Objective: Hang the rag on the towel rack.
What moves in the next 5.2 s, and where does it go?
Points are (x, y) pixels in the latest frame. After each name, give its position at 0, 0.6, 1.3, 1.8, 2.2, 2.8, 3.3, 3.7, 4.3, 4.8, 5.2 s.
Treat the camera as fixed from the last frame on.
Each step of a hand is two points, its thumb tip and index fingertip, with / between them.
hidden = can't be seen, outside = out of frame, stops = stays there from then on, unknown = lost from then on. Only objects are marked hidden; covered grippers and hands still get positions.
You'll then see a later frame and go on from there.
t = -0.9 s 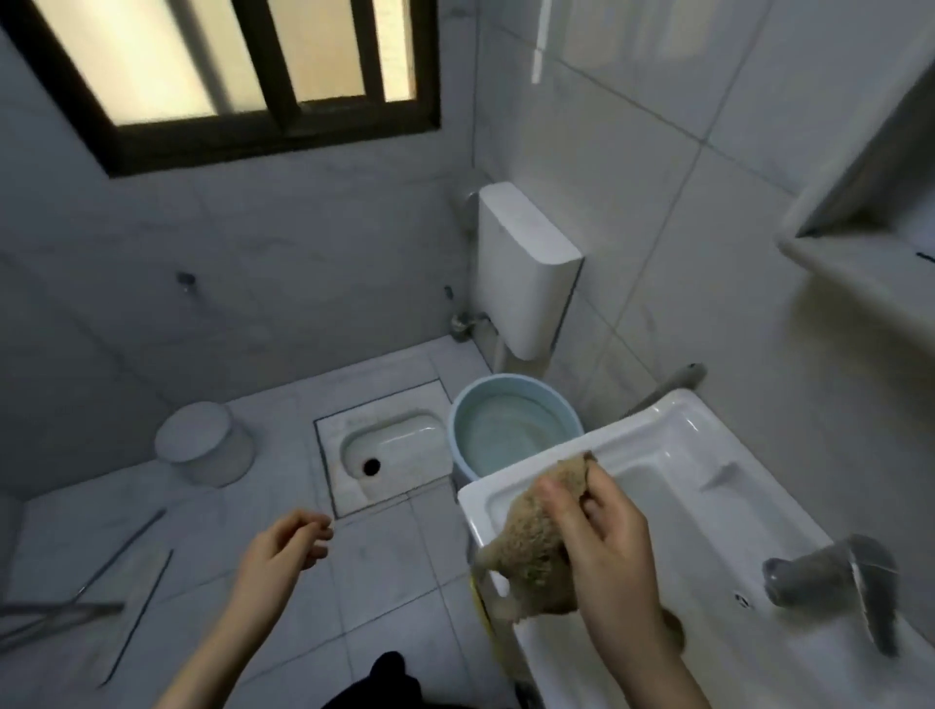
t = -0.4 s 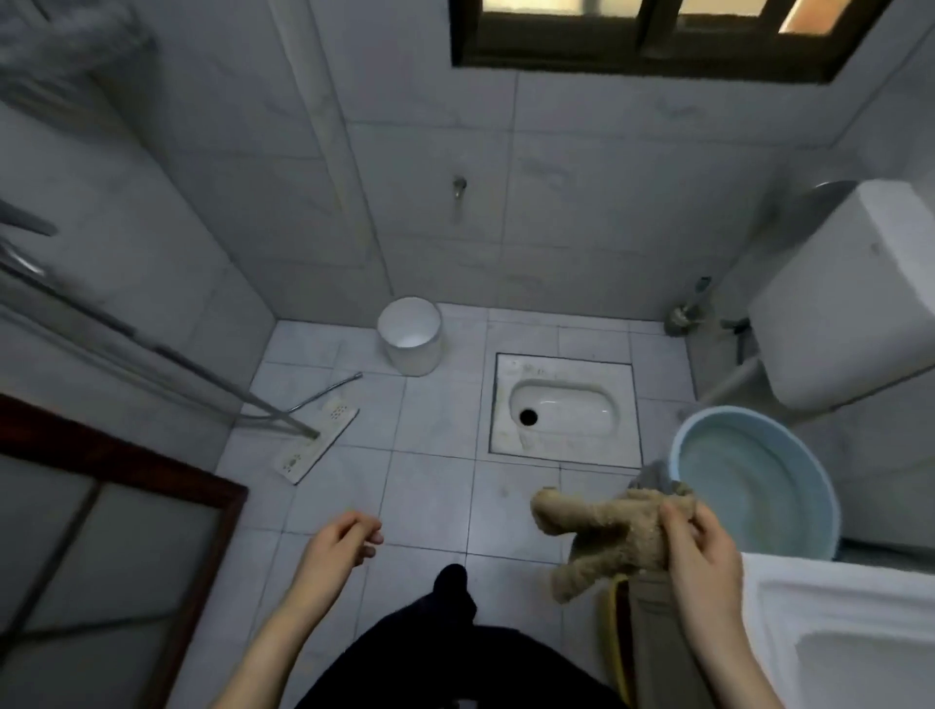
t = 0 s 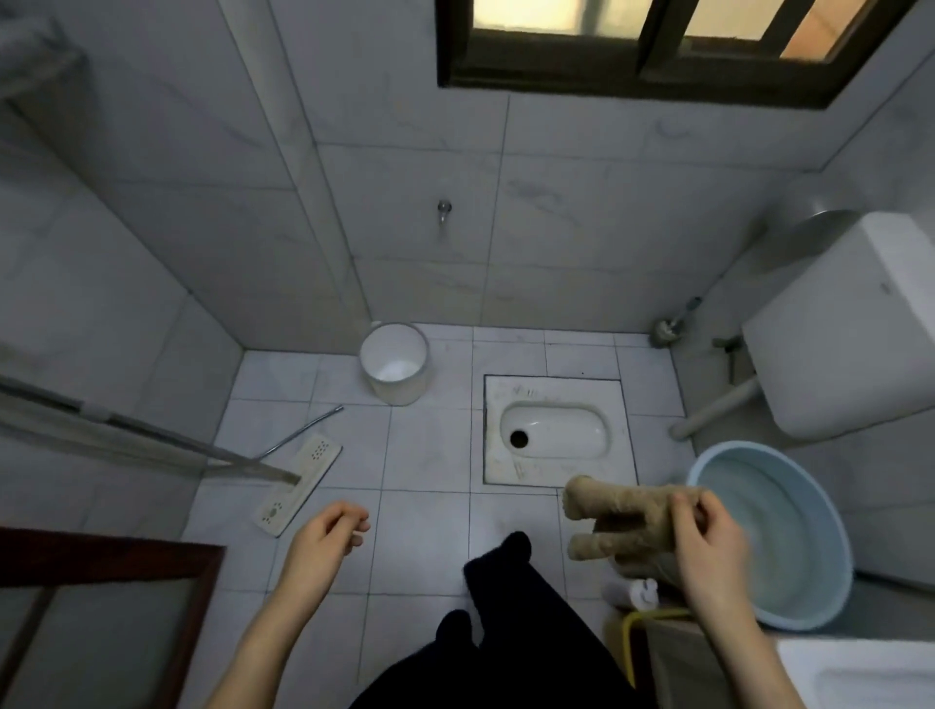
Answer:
brown fuzzy rag: (625, 522) (633, 308) (795, 194) outside outside outside outside outside outside outside outside
left hand: (356, 518)/(368, 526) (446, 280)/(454, 292) (679, 186)/(682, 192) outside outside outside unknown
right hand: (678, 494)/(666, 508) (676, 300)/(670, 306) (916, 155)/(881, 176) outside unknown

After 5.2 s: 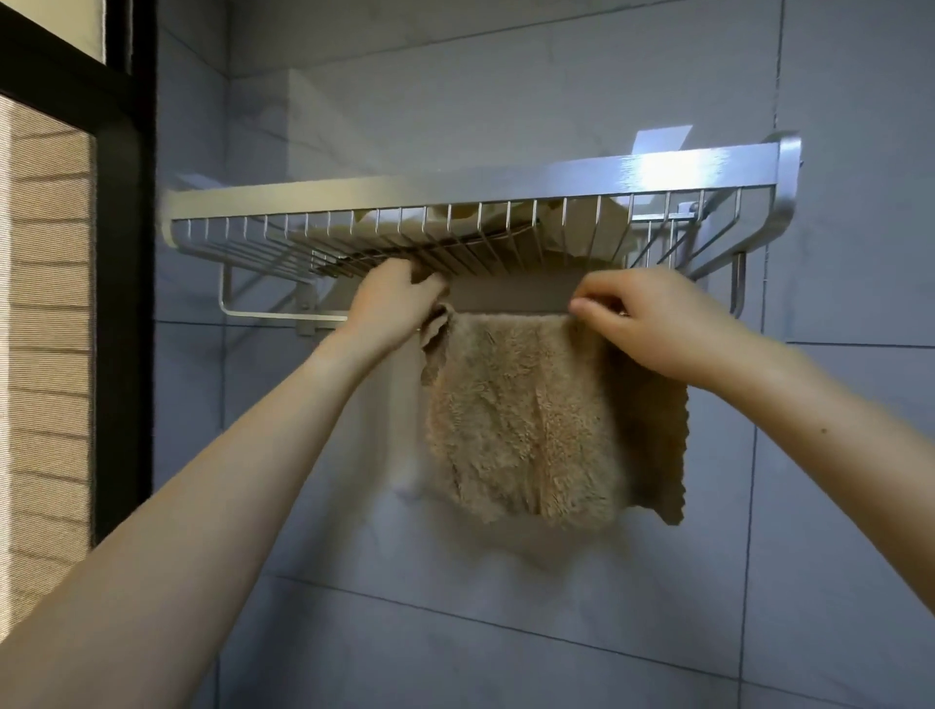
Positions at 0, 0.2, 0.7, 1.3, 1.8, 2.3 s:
brown fuzzy rag: (552, 414) (560, 412) (538, 409) (527, 392) (535, 390) (542, 401)
left hand: (446, 281)/(439, 299) (474, 353)/(460, 317) (425, 271)/(417, 276) (450, 290)/(458, 299) (426, 313)/(431, 308) (435, 316)/(438, 316)
right hand: (572, 296)/(569, 304) (573, 324)/(567, 316) (581, 304)/(572, 310) (584, 289)/(589, 301) (622, 316)/(605, 308) (627, 307)/(615, 314)

